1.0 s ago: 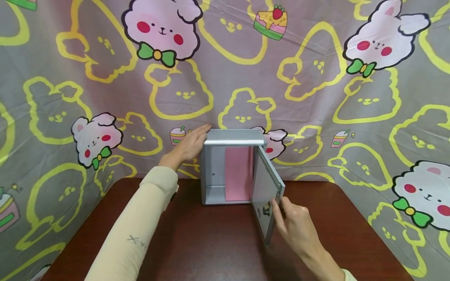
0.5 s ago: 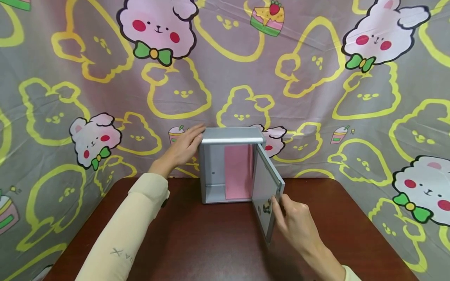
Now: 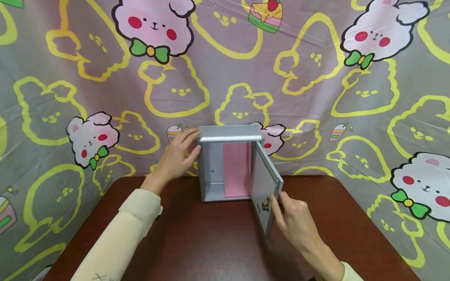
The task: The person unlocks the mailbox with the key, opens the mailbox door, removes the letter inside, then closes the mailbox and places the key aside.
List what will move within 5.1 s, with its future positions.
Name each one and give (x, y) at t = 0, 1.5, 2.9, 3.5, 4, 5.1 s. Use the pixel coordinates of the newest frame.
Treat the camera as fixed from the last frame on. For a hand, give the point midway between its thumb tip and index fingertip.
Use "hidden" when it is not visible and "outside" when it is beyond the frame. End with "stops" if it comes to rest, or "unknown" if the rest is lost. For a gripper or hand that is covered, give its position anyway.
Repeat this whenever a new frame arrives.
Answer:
left hand: (201, 140) (215, 161) (225, 164) (225, 166) (228, 166) (230, 168)

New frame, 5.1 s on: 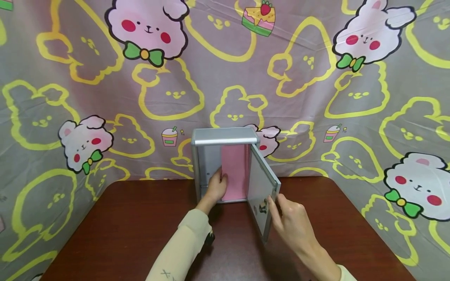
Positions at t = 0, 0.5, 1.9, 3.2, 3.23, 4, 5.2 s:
pink envelope: (234, 173) (234, 170) (230, 180) (225, 191) (225, 192) (219, 205) (216, 223)
left hand: (226, 170) (225, 169) (220, 175) (217, 181) (217, 182) (214, 189) (218, 205)

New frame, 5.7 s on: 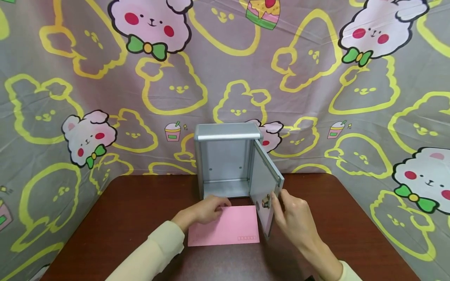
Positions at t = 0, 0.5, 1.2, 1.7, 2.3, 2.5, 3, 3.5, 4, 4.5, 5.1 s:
left hand: (226, 210) (225, 213) (225, 216) (224, 217) (225, 219) (226, 219) (226, 219) (227, 197) (220, 164) (209, 131) (203, 120)

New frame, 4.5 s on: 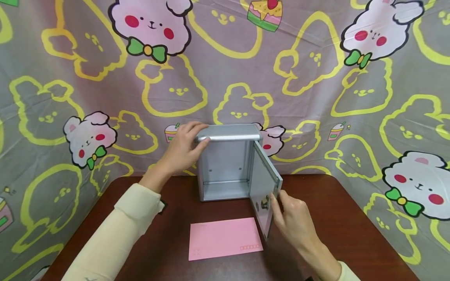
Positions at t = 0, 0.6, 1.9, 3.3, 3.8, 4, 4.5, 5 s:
left hand: (209, 134) (204, 123) (202, 126) stops
right hand: (273, 200) (273, 200) (273, 201) (283, 206) (280, 200) (278, 202) (276, 205) (273, 206)

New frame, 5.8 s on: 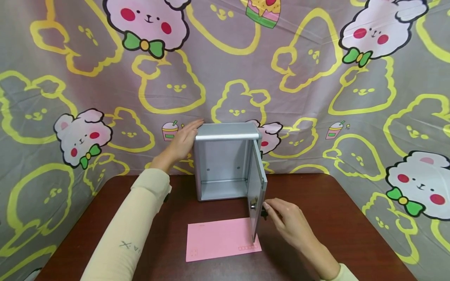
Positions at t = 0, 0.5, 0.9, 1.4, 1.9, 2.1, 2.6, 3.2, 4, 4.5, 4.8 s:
silver mailbox door: (257, 188) (254, 188) (251, 188) (246, 188) (243, 187) (241, 186) (239, 186) (238, 184) (234, 183) (233, 181) (232, 180)
black-headed mailbox keys: (264, 212) (259, 212) (254, 212) (249, 211) (243, 210) (240, 209) (237, 207) (233, 205) (227, 203) (224, 200) (221, 197)
right hand: (264, 207) (259, 209) (254, 209) (247, 208) (240, 209) (238, 208) (235, 206) (232, 205) (226, 204) (223, 201) (220, 199)

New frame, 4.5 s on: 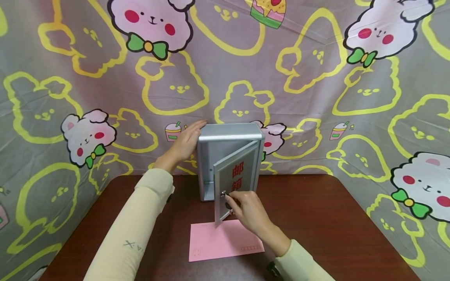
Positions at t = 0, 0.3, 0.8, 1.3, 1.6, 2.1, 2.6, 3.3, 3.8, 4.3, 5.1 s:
silver mailbox door: (236, 182) (235, 180) (234, 180) (235, 181) (235, 181) (234, 179) (233, 177) (232, 175) (231, 175) (231, 173) (230, 170)
black-headed mailbox keys: (227, 201) (224, 197) (223, 196) (224, 197) (223, 197) (221, 194) (219, 189) (216, 183) (214, 181) (214, 178) (212, 175)
right hand: (226, 202) (223, 199) (222, 199) (223, 200) (222, 199) (221, 197) (219, 195) (216, 192) (215, 190) (214, 186) (213, 182)

